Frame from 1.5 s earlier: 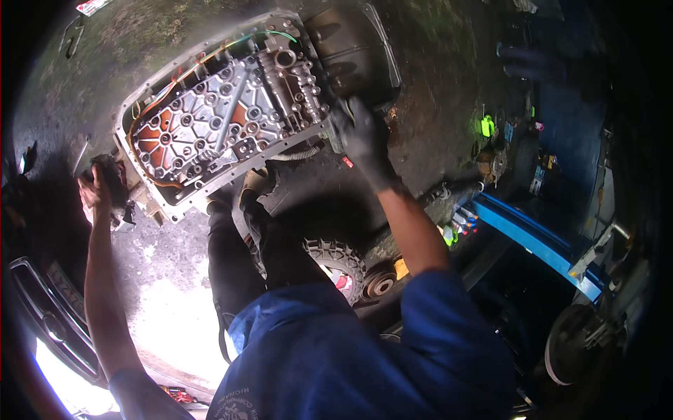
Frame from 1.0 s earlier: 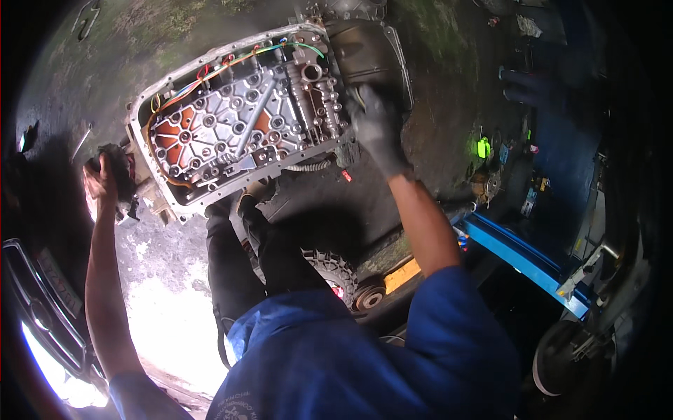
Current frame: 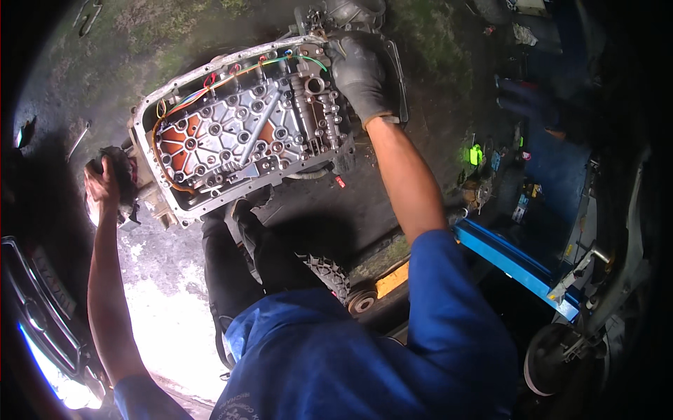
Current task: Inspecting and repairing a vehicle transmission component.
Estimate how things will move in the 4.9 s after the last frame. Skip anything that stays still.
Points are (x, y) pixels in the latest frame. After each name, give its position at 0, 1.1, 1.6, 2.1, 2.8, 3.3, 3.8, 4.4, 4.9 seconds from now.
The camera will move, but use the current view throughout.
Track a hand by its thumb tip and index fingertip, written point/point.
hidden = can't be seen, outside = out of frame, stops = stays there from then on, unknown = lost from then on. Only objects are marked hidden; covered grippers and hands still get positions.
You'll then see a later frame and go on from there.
gray sandpaper sheet: (335, 49) (329, 39) (342, 37) (366, 55) (349, 107) (347, 111) (350, 87) (347, 104) (351, 130)
right hand: (338, 61)/(340, 54) (330, 47)/(337, 37) (337, 36)/(344, 31) (364, 56)/(379, 29) (349, 109)/(344, 103) (340, 109)/(342, 102) (344, 85)/(347, 81) (341, 105)/(342, 97) (348, 130)/(353, 123)

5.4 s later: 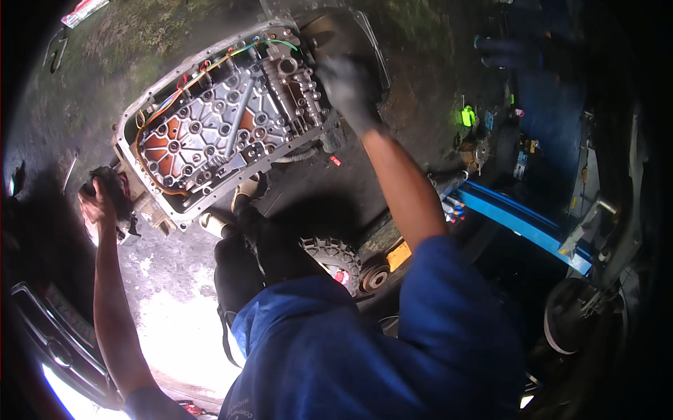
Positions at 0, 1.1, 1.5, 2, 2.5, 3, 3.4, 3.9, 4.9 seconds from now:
gray sandpaper sheet: (325, 69) (335, 104) (335, 105) (329, 66) (330, 65) (335, 96) (340, 100) (331, 71) (312, 45)
right hand: (318, 72)/(323, 66) (328, 104)/(330, 99) (330, 104)/(328, 99) (320, 70)/(328, 67) (325, 70)/(330, 70) (328, 94)/(327, 90) (334, 94)/(334, 89) (323, 76)/(327, 68) (305, 49)/(309, 46)

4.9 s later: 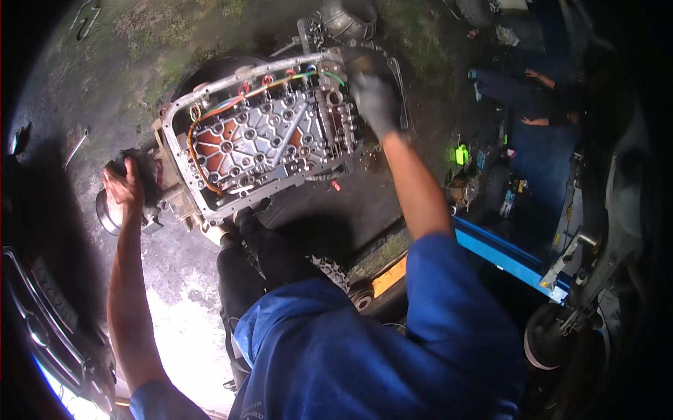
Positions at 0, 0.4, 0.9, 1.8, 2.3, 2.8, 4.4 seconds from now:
gray sandpaper sheet: (359, 81) (338, 55) (370, 85) (343, 54) (339, 59) (351, 49) (303, 168)
dirty gray-green rag: (140, 171) (140, 171) (145, 164) (136, 175) (134, 179) (143, 168) (152, 159)
left hand: (130, 157)/(112, 161) (133, 162)/(113, 161) (137, 154)/(118, 157) (127, 161)/(109, 165) (123, 165)/(108, 172) (133, 158)/(118, 162) (138, 148)/(125, 152)
right hand: (353, 84)/(355, 81) (341, 58)/(347, 60) (361, 84)/(366, 77) (340, 51)/(344, 46) (335, 60)/(338, 54) (346, 49)/(346, 44) (309, 177)/(308, 162)

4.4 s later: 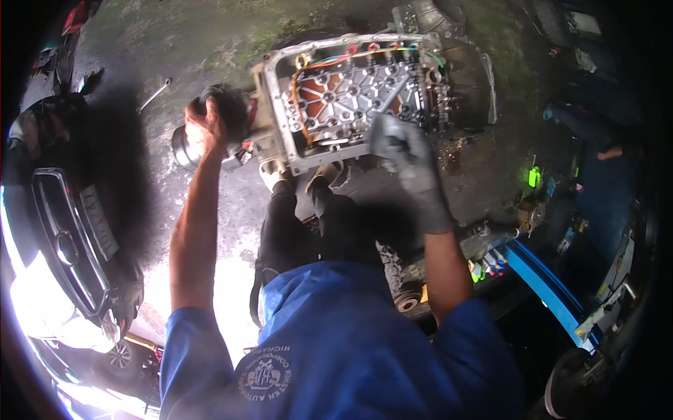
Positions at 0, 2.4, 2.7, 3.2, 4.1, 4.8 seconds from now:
gray sandpaper sheet: (386, 134) (257, 142) stops
dirty gray-green rag: (228, 110) (216, 118) (207, 122) (210, 109) (228, 107) (227, 106)
small green scouring pad: hidden (460, 73) (440, 81) (464, 115) (330, 150) (449, 136)
left hand: (215, 98)/(200, 101) (211, 106)/(195, 97) (208, 103)/(192, 94) (213, 101)/(197, 94) (231, 96)/(212, 90) (234, 97)/(217, 88)
right hand: (392, 143)/(392, 129) (462, 101)/(451, 86) (446, 105)/(440, 82) (458, 130)/(459, 116) (320, 168)/(332, 148) (440, 136)/(451, 126)

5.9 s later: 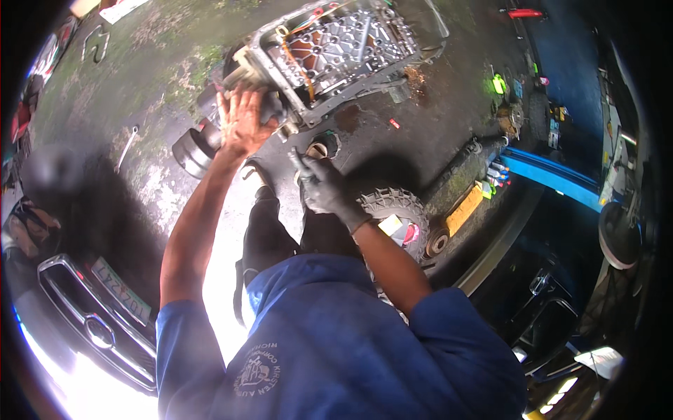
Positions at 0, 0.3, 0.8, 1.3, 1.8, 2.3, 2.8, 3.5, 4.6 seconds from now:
gray sandpaper sheet: (271, 107) (250, 126) (215, 163) (280, 159) (395, 84) (386, 77) (395, 70) (388, 76) (399, 67)
dirty gray-green rag: (242, 84) (240, 86) (271, 105) stops
small green scouring pad: (303, 160) (317, 144) (242, 90) hidden hidden hidden hidden hidden hidden
left hand: (271, 117)/(262, 84) (267, 118)/(257, 93) (207, 163)/(201, 157) (272, 160)/(275, 143) (210, 80)/(188, 77) (210, 87)/(188, 88) (232, 83)/(212, 76) (231, 95)/(215, 87) (224, 100)/(211, 89)
right hand: (307, 175)/(298, 158) (325, 156)/(313, 152) (269, 117)/(263, 86) (289, 171)/(281, 150) (403, 79)/(401, 78) (392, 73)/(392, 78) (403, 64)/(403, 72) (401, 68)/(404, 74) (407, 59)/(409, 66)

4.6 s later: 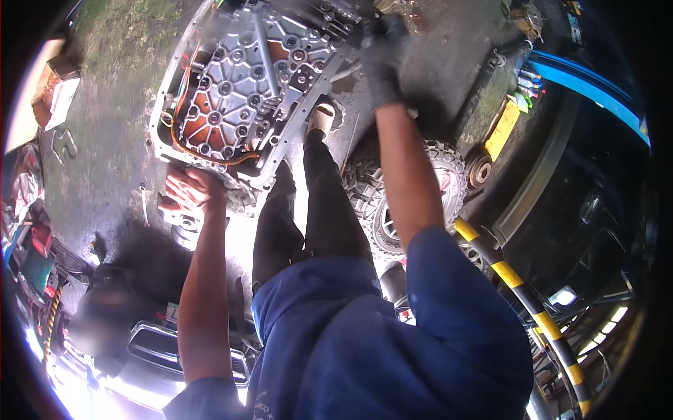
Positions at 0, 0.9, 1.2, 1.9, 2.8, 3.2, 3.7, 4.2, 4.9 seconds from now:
gray sandpaper sheet: (362, 37) (367, 37) (367, 39) (356, 40) (366, 28) (355, 36) (383, 19) (353, 43) (358, 26)
left hand: (189, 167)/(172, 163) (189, 170)/(172, 166) (188, 167)/(174, 168) (187, 171)/(170, 167) (188, 168)/(170, 166) (187, 168)/(169, 166) (187, 164)/(168, 169) (188, 168)/(169, 170) (181, 175)/(162, 177)
right hand: (369, 20)/(376, 28) (368, 52)/(374, 17) (368, 55)/(380, 14) (360, 29)/(377, 24) (366, 18)/(379, 16) (369, 19)/(375, 26) (371, 13)/(382, 26) (363, 29)/(378, 38) (359, 20)/(364, 31)

